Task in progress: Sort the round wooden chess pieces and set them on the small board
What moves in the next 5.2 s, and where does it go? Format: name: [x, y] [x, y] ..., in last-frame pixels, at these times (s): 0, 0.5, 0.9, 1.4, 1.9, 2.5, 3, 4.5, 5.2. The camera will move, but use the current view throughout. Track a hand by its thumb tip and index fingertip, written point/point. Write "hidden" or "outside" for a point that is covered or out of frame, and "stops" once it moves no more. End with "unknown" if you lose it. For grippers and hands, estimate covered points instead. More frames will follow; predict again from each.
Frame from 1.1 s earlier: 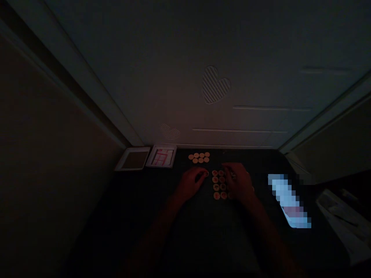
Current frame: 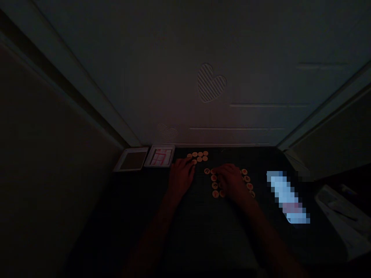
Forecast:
round wooden chess piece: [194, 161] [201, 169] [209, 176] [207, 175] [207, 177] stops
round wooden chess piece: [199, 159] [199, 159] [199, 159] [199, 159] [199, 159] [199, 159] [199, 159] [196, 165] [208, 175]
left hand: [194, 168]/[196, 164] [202, 173]/[201, 168] [209, 177]/[210, 175] [208, 175]/[207, 172] [207, 177]/[206, 176] [202, 185]/[206, 181] [204, 183]/[208, 180] [197, 168]/[198, 164] [207, 176]/[208, 174]
right hand: [220, 175]/[213, 172] [215, 176]/[210, 169] [209, 181]/[206, 174] [210, 180]/[205, 172] [210, 182]/[207, 177] [208, 184]/[206, 182] [218, 178]/[212, 178] [220, 179]/[209, 174] [212, 179]/[208, 174]

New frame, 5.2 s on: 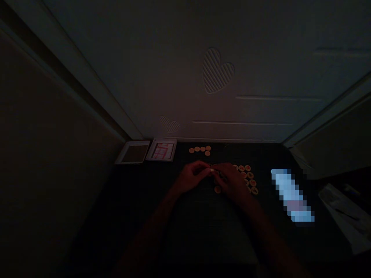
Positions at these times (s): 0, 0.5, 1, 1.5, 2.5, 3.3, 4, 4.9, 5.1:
round wooden chess piece: [211, 170] [210, 170] [209, 169] [208, 183] [210, 180] stops
round wooden chess piece: [192, 151] [192, 151] [192, 151] [192, 151] [192, 151] [191, 157] [202, 164] [204, 169] [206, 169]
left hand: [210, 171]/[210, 169] [209, 168]/[209, 167] [210, 172]/[209, 168] [210, 185]/[210, 183] [206, 174]/[206, 173] [194, 162]/[196, 159] [204, 167]/[204, 163] [208, 172]/[205, 168] [210, 173]/[207, 169]

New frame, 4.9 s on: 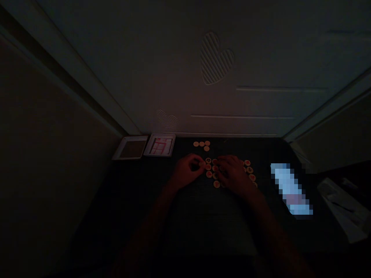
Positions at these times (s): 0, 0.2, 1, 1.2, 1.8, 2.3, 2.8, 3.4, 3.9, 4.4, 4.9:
round wooden chess piece: [202, 164] [205, 164] [205, 162] [204, 160] [210, 163] [210, 165] [208, 164] [206, 183] stops
round wooden chess piece: [196, 144] [196, 144] [196, 144] [196, 144] [196, 144] [196, 144] [196, 144] [196, 144] [196, 144] [196, 145] [196, 155]
left hand: [207, 167]/[204, 163] [209, 168]/[206, 164] [207, 163]/[206, 159] [205, 162]/[204, 158] [211, 165]/[210, 162] [209, 163]/[210, 162] [207, 166]/[206, 162] [208, 184]/[208, 181] [206, 169]/[206, 169] [199, 157]/[202, 148] [198, 159]/[200, 156]

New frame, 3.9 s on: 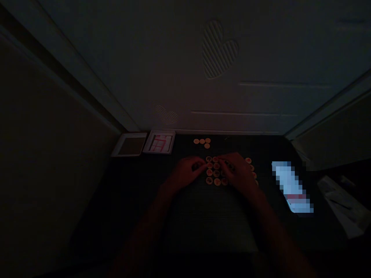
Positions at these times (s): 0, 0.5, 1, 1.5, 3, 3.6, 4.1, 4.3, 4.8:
round wooden chess piece: [197, 141] [197, 142] [197, 152] [210, 162] [203, 159] stops
round wooden chess piece: [202, 141] [202, 141] [202, 141] [202, 141] [202, 141] [202, 141] [202, 141] [203, 141] [194, 149]
left hand: [207, 167]/[207, 166] [200, 154]/[202, 145] [198, 156]/[200, 154] [211, 166]/[211, 159] [203, 159]/[205, 157] [203, 158]/[204, 156] [199, 155]/[206, 142] [201, 155]/[206, 142] [195, 152]/[195, 147]
right hand: [221, 163]/[217, 159] [218, 164]/[214, 160] [218, 165]/[214, 161] [215, 168]/[212, 164] [218, 165]/[212, 162] [217, 169]/[209, 165] [218, 168]/[210, 163] stops

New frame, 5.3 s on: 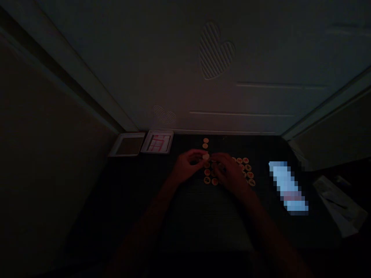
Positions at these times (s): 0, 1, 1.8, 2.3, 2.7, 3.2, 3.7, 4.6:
round wooden chess piece: [206, 157] [209, 163] [201, 159] [199, 165] stops
left hand: [207, 162]/[206, 154] [209, 161]/[209, 159] [203, 160]/[204, 155] [201, 166]/[201, 164] [202, 167]/[200, 163] [203, 166]/[200, 163] [202, 165]/[200, 161] [196, 154]/[196, 157]
right hand: [215, 165]/[209, 160] [210, 168]/[208, 161] [214, 165]/[210, 161] [216, 164]/[211, 159] [215, 164]/[211, 160] [215, 163]/[211, 160] [208, 149]/[204, 143] [205, 148]/[204, 146]

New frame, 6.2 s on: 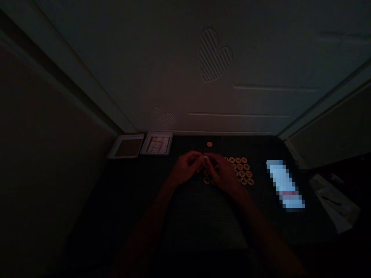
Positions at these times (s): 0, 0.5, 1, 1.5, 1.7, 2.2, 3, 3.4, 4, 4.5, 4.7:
round wooden chess piece: [205, 158] [202, 158] [203, 157] [200, 158] [197, 163] [200, 174] stops
round wooden chess piece: [209, 144] [209, 144] [209, 144] [209, 144] [209, 144] [209, 144] [206, 145] [203, 155] [204, 162] stops
left hand: [204, 158]/[205, 159] [205, 160]/[205, 159] [204, 158]/[207, 156] [202, 160]/[203, 158] [199, 164]/[200, 164] [203, 174]/[199, 172] [202, 172]/[194, 172] [200, 159]/[197, 165] [207, 164]/[204, 165] [206, 162]/[208, 162] [205, 162]/[208, 161]
right hand: [208, 163]/[203, 156] [207, 165]/[201, 156] [207, 165]/[203, 155] [208, 164]/[203, 156] [210, 162]/[206, 154] [212, 161]/[207, 155] [208, 143]/[205, 142] [211, 156]/[206, 151] [207, 167]/[203, 160] stops

